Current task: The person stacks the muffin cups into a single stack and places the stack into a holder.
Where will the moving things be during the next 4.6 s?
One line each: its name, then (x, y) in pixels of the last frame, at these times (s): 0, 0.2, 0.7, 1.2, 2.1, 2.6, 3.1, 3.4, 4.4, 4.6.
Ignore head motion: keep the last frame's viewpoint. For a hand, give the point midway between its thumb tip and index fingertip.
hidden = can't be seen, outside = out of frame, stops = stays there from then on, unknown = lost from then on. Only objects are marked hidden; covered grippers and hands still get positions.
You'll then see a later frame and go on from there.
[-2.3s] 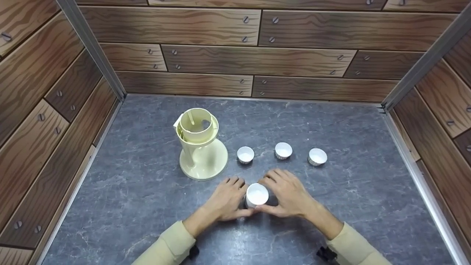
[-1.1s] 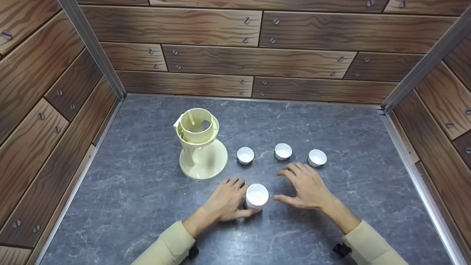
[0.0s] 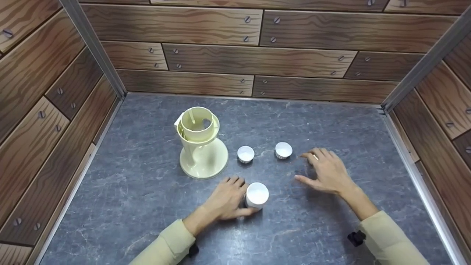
right hand: (303, 169) (305, 167) (313, 162) (318, 159) (321, 158) (321, 158) (320, 160) (320, 160) (315, 162) (313, 163)

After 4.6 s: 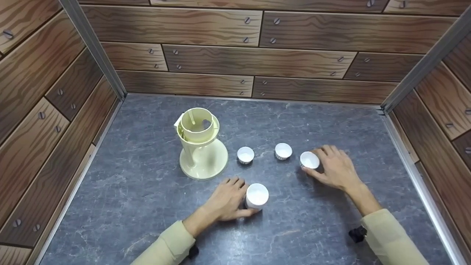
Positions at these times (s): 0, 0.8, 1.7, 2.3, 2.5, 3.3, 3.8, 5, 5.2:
small white muffin cup: (310, 160) (302, 164) (289, 167) (281, 172) (278, 173) (271, 184) (266, 190) (259, 193) (258, 194)
right hand: (313, 163) (304, 167) (292, 170) (284, 174) (281, 176) (273, 186) (269, 192) (263, 195) (262, 195)

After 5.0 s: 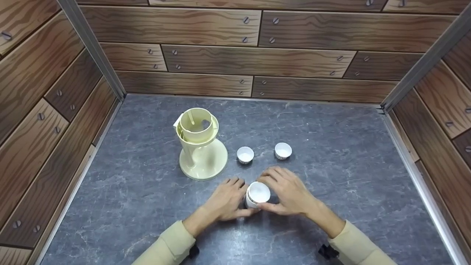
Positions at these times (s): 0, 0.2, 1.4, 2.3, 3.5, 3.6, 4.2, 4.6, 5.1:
right hand: (263, 195) (262, 195) (262, 195) (275, 179) (290, 158) (290, 158) (292, 156) (291, 154) (289, 154)

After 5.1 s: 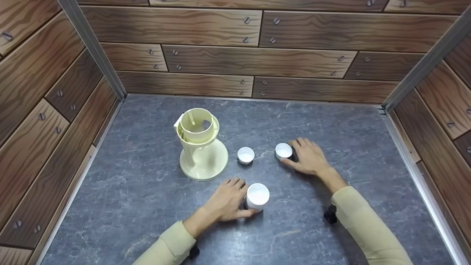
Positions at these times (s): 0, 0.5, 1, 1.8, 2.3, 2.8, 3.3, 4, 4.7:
small white muffin cup: (283, 151) (283, 151) (282, 153) (282, 155) (285, 156) (283, 159) (280, 164) (277, 170) (270, 181)
right hand: (289, 154) (288, 154) (288, 156) (288, 158) (289, 159) (288, 163) (285, 167) (282, 174) (275, 184)

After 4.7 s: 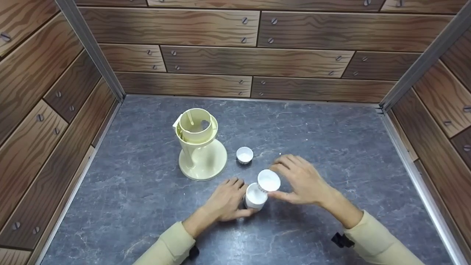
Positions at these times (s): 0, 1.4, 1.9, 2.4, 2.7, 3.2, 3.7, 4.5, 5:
small white muffin cup: (269, 180) (259, 192) stops
right hand: (274, 184) (265, 194) (263, 195) (263, 195) (263, 196) (263, 196) (262, 196) (262, 195) (264, 188)

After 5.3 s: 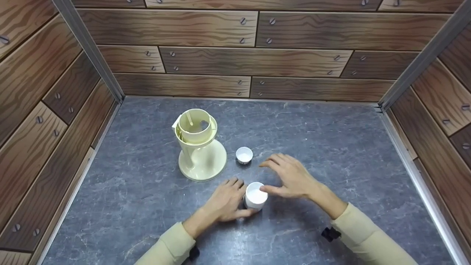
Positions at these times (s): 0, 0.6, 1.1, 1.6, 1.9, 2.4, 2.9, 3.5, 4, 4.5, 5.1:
right hand: (265, 179) (265, 172) (265, 168) (264, 164) (263, 162) (260, 160) (255, 159) (251, 158) (251, 158) (252, 159) (256, 163)

